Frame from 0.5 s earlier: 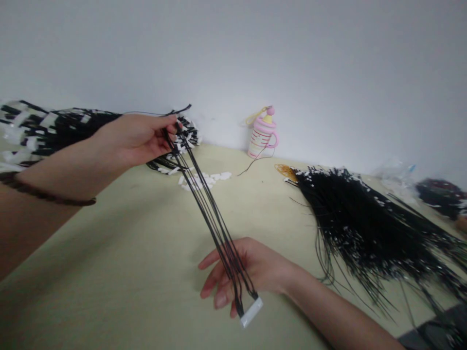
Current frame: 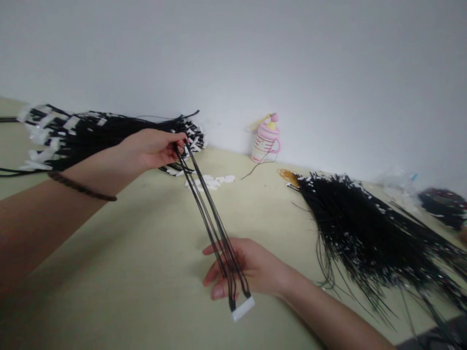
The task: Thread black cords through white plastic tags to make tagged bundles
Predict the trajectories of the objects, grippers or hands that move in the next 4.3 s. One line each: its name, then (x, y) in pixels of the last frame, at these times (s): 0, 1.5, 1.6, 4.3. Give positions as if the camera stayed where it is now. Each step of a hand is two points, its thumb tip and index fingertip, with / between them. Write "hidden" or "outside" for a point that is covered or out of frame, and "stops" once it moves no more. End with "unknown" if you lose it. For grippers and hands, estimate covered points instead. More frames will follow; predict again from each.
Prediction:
black cord bundle with white connector: (213, 226) (96, 103) (87, 98) hidden
left hand: (184, 137)/(183, 135) (44, 80)/(41, 81) (40, 72)/(40, 74) unknown
right hand: (212, 303)/(204, 258) (179, 119)/(183, 120) (190, 133)/(194, 133) unknown

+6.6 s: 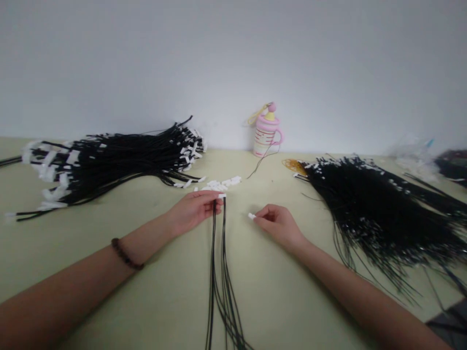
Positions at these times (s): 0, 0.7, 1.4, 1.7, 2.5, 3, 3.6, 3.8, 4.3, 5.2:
black cord bundle with white connector: (221, 267) (259, 246) (260, 253) (260, 253) (258, 250) (258, 245) stops
small white plastic tag: (252, 216) (270, 205) (266, 211) (266, 211) (265, 207) (262, 202) (262, 202) (262, 201) stops
left hand: (222, 197)/(225, 197) (260, 206)/(264, 209) (263, 212)/(263, 222) (262, 212)/(264, 221) (260, 207)/(259, 215) (257, 204)/(257, 210) (256, 203)/(256, 209) (255, 202)/(255, 209) (256, 199)/(255, 205) (257, 199)/(255, 205)
right hand: (251, 217)/(257, 220) (265, 208)/(264, 203) (264, 213)/(265, 209) (263, 213)/(264, 210) (260, 218)/(262, 225) (294, 203)/(291, 202) (362, 162)/(362, 164) (317, 179)/(319, 176) (277, 207)/(275, 213) (278, 212)/(281, 221)

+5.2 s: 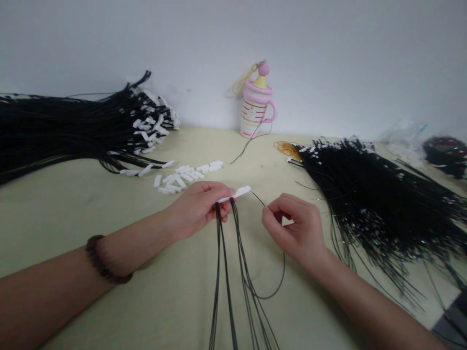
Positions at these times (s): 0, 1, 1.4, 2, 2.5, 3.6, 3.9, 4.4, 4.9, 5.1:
black cord bundle with white connector: (235, 261) (235, 268) (237, 270) (227, 253) (234, 270) (236, 265) (233, 262) (229, 258) stops
small white plastic tag: (244, 192) (245, 203) (247, 206) (240, 180) (249, 209) (245, 202) (242, 197) (238, 190) stops
left hand: (239, 193)/(236, 201) (240, 204)/(237, 213) (244, 205)/(241, 216) (234, 183)/(230, 194) (248, 209)/(240, 222) (243, 202)/(236, 213) (239, 196)/(230, 208) (234, 191)/(229, 199) stops
right hand: (268, 210)/(271, 224) (261, 217)/(259, 219) (260, 219)/(257, 225) (255, 232)/(249, 236) (269, 205)/(265, 190) (244, 233)/(244, 228) (331, 171)/(320, 173) (300, 187)/(298, 198) (265, 222)/(282, 235) (264, 223)/(280, 236)

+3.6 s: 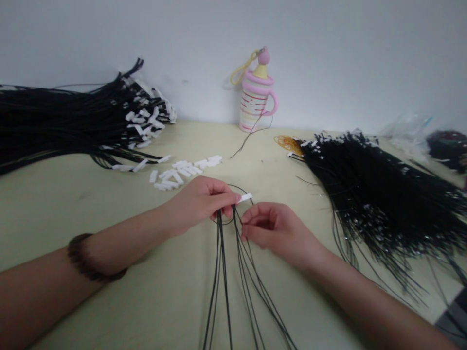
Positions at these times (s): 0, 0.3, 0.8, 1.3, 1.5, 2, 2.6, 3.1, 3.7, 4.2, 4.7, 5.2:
black cord bundle with white connector: (235, 262) (232, 261) (228, 255) (227, 255) (227, 255) (227, 255) (224, 265) (226, 265) (216, 271) (229, 264) stops
small white plastic tag: (244, 197) (241, 192) (237, 185) (237, 184) (238, 185) (238, 186) (243, 200) (242, 197) (249, 210) (246, 195) stops
left hand: (242, 198)/(235, 210) (238, 192)/(229, 204) (233, 186)/(228, 195) (232, 187)/(227, 195) (233, 188)/(225, 197) (234, 189)/(225, 198) (237, 201)/(230, 212) (237, 196)/(230, 206) (240, 208)/(230, 217) (242, 197)/(233, 211) (241, 195)/(231, 209) (243, 200)/(233, 212)
right hand: (244, 229)/(243, 224) (336, 164)/(324, 167) (302, 182)/(300, 194) (265, 218)/(283, 231) (264, 219)/(281, 233) (263, 218)/(280, 232) (257, 216)/(253, 224) (255, 212)/(252, 218) (262, 200)/(253, 188) (244, 224)/(241, 231) (234, 224)/(236, 232) (238, 229)/(234, 235)

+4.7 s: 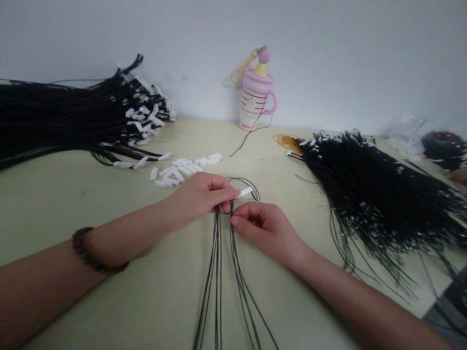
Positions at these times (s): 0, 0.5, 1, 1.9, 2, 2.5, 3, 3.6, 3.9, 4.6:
black cord bundle with white connector: (228, 259) (228, 258) (230, 258) (228, 252) (229, 252) (228, 252) (228, 251) (226, 252) (224, 258) (203, 246)
small white plastic tag: (245, 192) (246, 194) (245, 193) (238, 183) (238, 184) (238, 183) (238, 183) (238, 185) (242, 195) (231, 173)
left hand: (241, 192)/(231, 206) (243, 197)/(233, 208) (241, 194)/(231, 207) (235, 185)/(226, 196) (234, 185)/(225, 196) (234, 185)/(225, 196) (234, 186)/(224, 196) (234, 188)/(226, 199) (236, 196)/(227, 207) (225, 177)/(210, 188)
right hand: (234, 221)/(236, 228) (238, 226)/(234, 231) (251, 227)/(245, 214) (278, 185)/(275, 192) (262, 202)/(263, 215) (260, 204)/(262, 217) (260, 206)/(262, 217) (255, 206)/(255, 210) (253, 208)/(249, 214) (251, 210)/(247, 209)

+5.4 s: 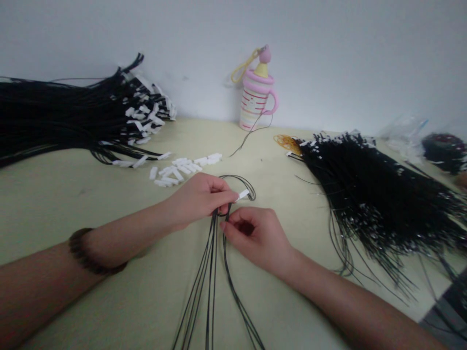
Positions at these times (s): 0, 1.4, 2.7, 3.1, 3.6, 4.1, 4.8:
small white plastic tag: (243, 194) (236, 182) (236, 183) (236, 184) (242, 202) stops
left hand: (239, 197)/(230, 209) (232, 186)/(225, 195) (233, 186)/(224, 195) (232, 188)/(224, 196) (237, 204)/(229, 213) (236, 205)/(228, 214) (237, 202)/(230, 211)
right hand: (227, 226)/(230, 236) (338, 162)/(333, 170) (263, 206)/(263, 220) (262, 204)/(265, 220) (253, 217)/(251, 222) (253, 215)/(249, 222) (253, 213)/(250, 218)

